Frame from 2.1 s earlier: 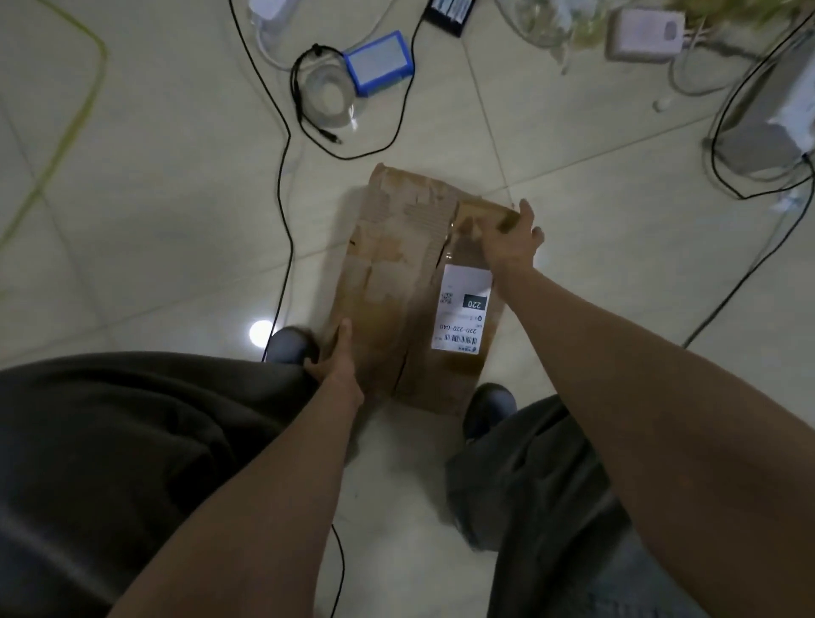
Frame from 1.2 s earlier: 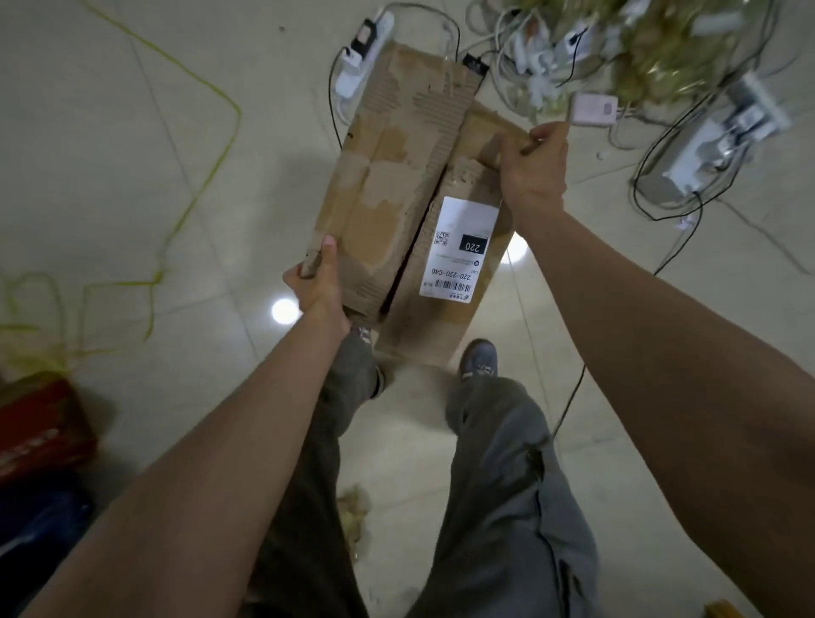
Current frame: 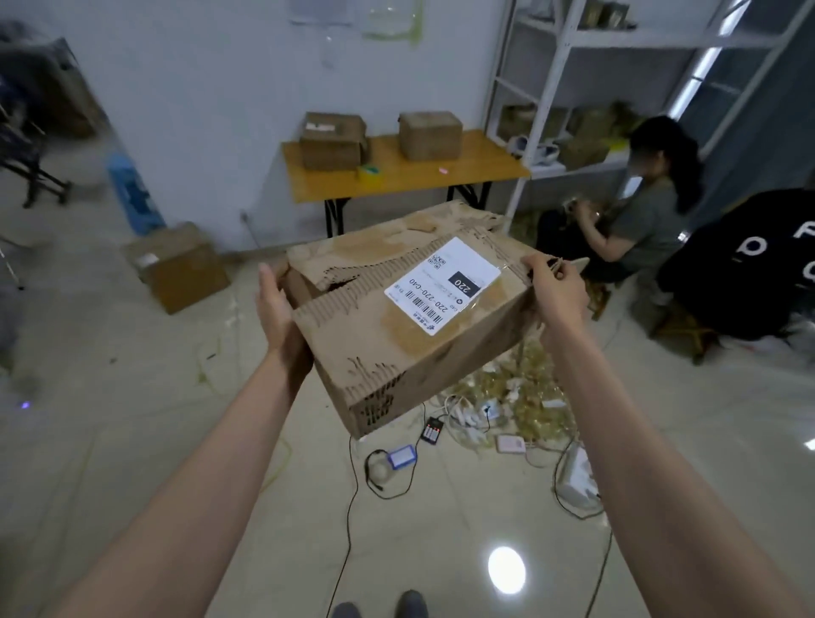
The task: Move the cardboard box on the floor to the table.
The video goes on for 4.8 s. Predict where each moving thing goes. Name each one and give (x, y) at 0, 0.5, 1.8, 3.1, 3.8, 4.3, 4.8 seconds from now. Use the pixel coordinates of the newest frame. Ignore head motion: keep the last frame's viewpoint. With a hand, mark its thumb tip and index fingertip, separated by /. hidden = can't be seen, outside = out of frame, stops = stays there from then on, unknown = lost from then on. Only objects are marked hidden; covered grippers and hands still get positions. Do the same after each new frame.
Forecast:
worn cardboard box with white shipping label: (414, 312) (446, 245) (281, 146) (329, 103) (393, 129) (403, 142) (409, 145)
left hand: (265, 264)/(301, 273) (284, 156)/(322, 169) (200, 77)/(215, 82) (295, 69)/(301, 76) (373, 100)/(371, 104) (377, 119)/(372, 123) (384, 125)/(377, 128)
right hand: (534, 254)/(537, 266) (621, 179)/(604, 185) (391, 97)/(385, 116) (384, 88)/(382, 92) (435, 130)/(433, 136) (439, 144)/(443, 147) (445, 149)/(449, 149)

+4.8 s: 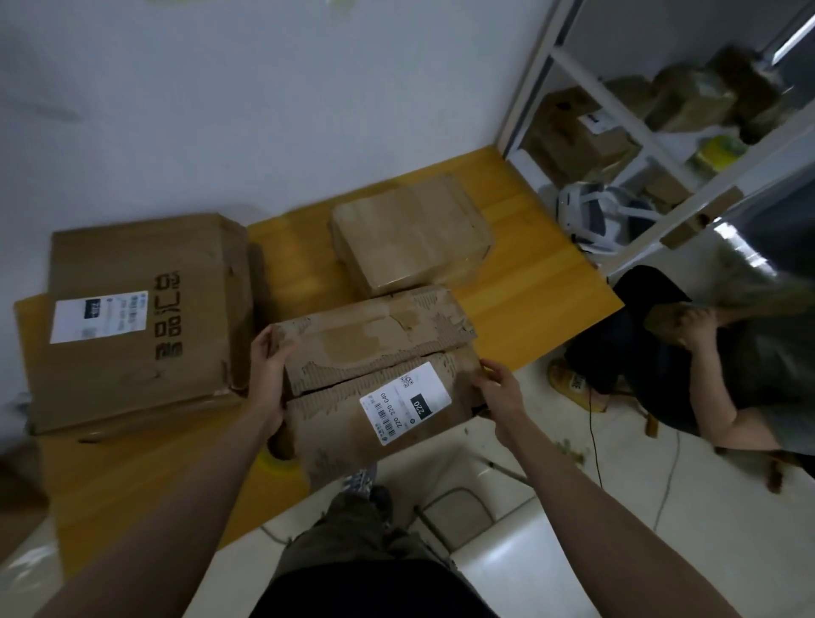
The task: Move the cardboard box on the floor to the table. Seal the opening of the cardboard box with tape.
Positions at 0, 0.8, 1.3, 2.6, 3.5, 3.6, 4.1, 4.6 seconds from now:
worn cardboard box with white shipping label: (379, 385) (413, 349) (421, 336) (400, 330) (416, 351) stops
yellow packing tape roll: (279, 450) (279, 450) (279, 450) (279, 450) (272, 456) (269, 455) (396, 398) (515, 352)
left hand: (296, 338)/(277, 327) (356, 308)/(320, 304) (404, 312)/(371, 296) (402, 290)/(390, 290) (328, 415)/(283, 413) (324, 423)/(280, 417) (392, 393)/(373, 400) (469, 352)/(452, 337)
right hand: (474, 375)/(479, 362) (504, 305)/(498, 323) (511, 301)/(504, 317) (443, 295)/(431, 281) (423, 361)/(417, 347) (426, 361)/(418, 347) (429, 395)/(411, 373) (520, 327)/(500, 324)

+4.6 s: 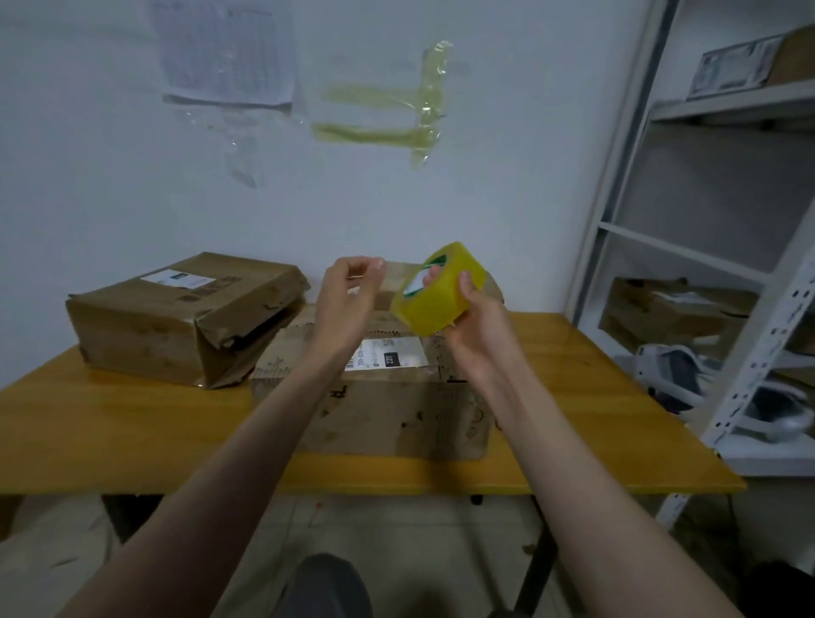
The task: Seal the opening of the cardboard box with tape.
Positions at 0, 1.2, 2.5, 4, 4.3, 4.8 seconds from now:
yellow packing tape roll: (438, 289) (467, 306) (459, 298) (466, 297) (453, 302) (460, 297)
left hand: (380, 261)/(377, 265) (422, 315)/(420, 309) (421, 291)/(419, 295) (420, 291)/(427, 287) (422, 280)/(419, 282) (429, 280)/(429, 280)
right hand: (456, 275)/(435, 271) (507, 301)/(478, 288) (427, 329)/(442, 325) (431, 321)/(453, 326) (420, 316)/(444, 322) (425, 319)/(448, 320)

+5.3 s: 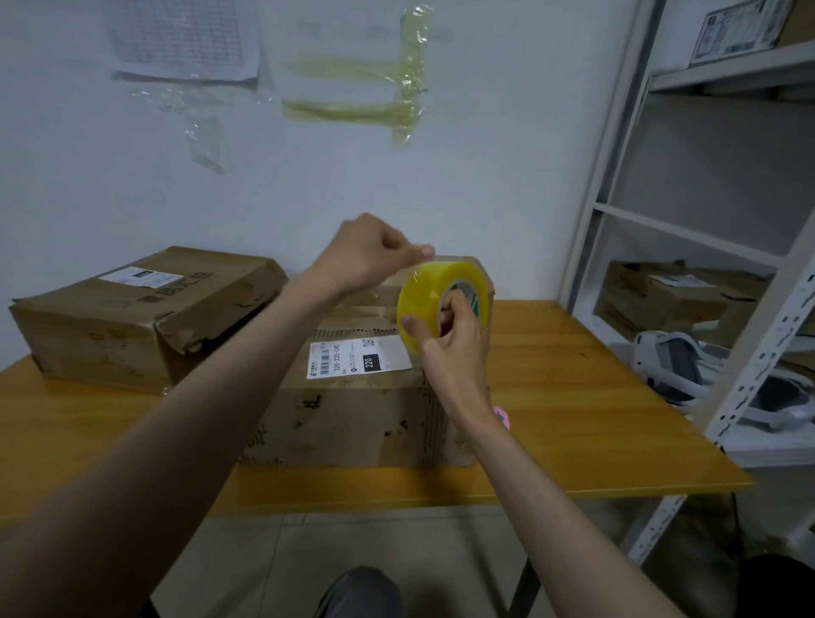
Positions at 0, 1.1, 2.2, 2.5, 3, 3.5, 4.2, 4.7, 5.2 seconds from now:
yellow packing tape roll: (443, 306) (401, 298) (407, 324) stops
small pink cutter: (500, 418) hidden hidden (501, 351) (414, 262) (404, 261) (412, 260) (492, 376) (490, 398)
strip of clear tape: hidden (399, 231) (412, 231) (410, 224) (408, 218) (410, 217) (411, 217) (418, 215) (427, 215)
left hand: (432, 249)/(411, 266) (392, 204)/(386, 207) (411, 191)/(396, 193) (410, 235)/(393, 195) (401, 230)/(392, 193) (401, 229)/(397, 192) (403, 230)/(402, 192) (412, 232)/(410, 193) (415, 237)/(417, 194)
right hand: (403, 313)/(431, 323) (387, 280)/(383, 280) (495, 407)/(498, 405) (494, 353)/(493, 345) (426, 267)/(410, 252) (414, 263)/(400, 259) (421, 264)/(409, 257) (484, 375)/(498, 372) (416, 255)/(405, 257)

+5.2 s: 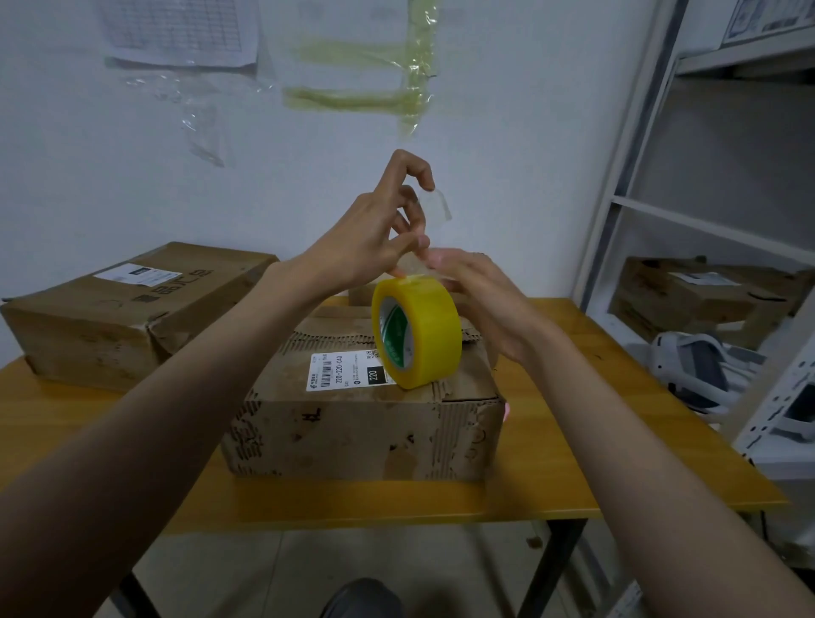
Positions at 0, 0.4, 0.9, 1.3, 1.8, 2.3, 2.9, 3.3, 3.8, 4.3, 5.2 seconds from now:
yellow packing tape roll: (416, 330) (413, 334) (413, 337) (406, 336) (400, 333) (413, 334) (419, 334) (428, 315) (422, 323) stops
strip of clear tape: (437, 212) (434, 217) (416, 210) (409, 200) (396, 190) (412, 192) (383, 183) (397, 201) (411, 214) (433, 229) (439, 232)
left hand: (424, 235)/(426, 187) (420, 232)/(434, 189) (419, 226)/(411, 182) (398, 206)/(382, 174) (393, 194)/(373, 157) (412, 211)/(405, 157) (387, 215)/(370, 170) (420, 282)/(420, 258) (418, 295)/(426, 277) (446, 293)/(448, 270) (447, 298)/(442, 279)
right hand: (425, 255)/(413, 257) (401, 277)/(394, 279) (395, 280)/(394, 256) (374, 286)/(426, 234) (364, 279)/(438, 220) (395, 269)/(425, 223) (414, 290)/(442, 264) (411, 290)/(455, 246) (403, 306)/(452, 255) (407, 304)/(457, 255) (414, 316)/(449, 263)

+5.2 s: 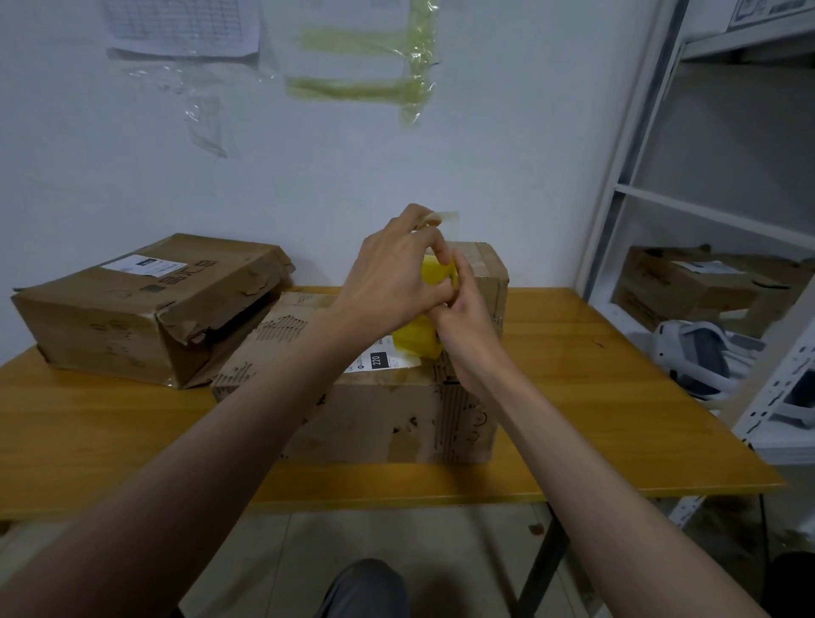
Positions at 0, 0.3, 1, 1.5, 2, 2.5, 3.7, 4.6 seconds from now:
strip of clear tape: (441, 218) (440, 218) (431, 218) (431, 221) (426, 226) (428, 222) (395, 208) (430, 211)
left hand: (449, 284)/(444, 265) (447, 284)/(442, 265) (446, 284)/(437, 264) (443, 281)/(434, 266) (444, 280)/(440, 261) (445, 281)/(434, 269) (413, 276)/(411, 258) (404, 271)/(395, 268)
right hand: (417, 302)/(451, 250) (415, 300)/(449, 249) (413, 300)/(453, 251) (414, 301)/(454, 253) (411, 300)/(448, 249) (411, 300)/(450, 249) (405, 290)/(446, 242) (394, 290)/(431, 239)

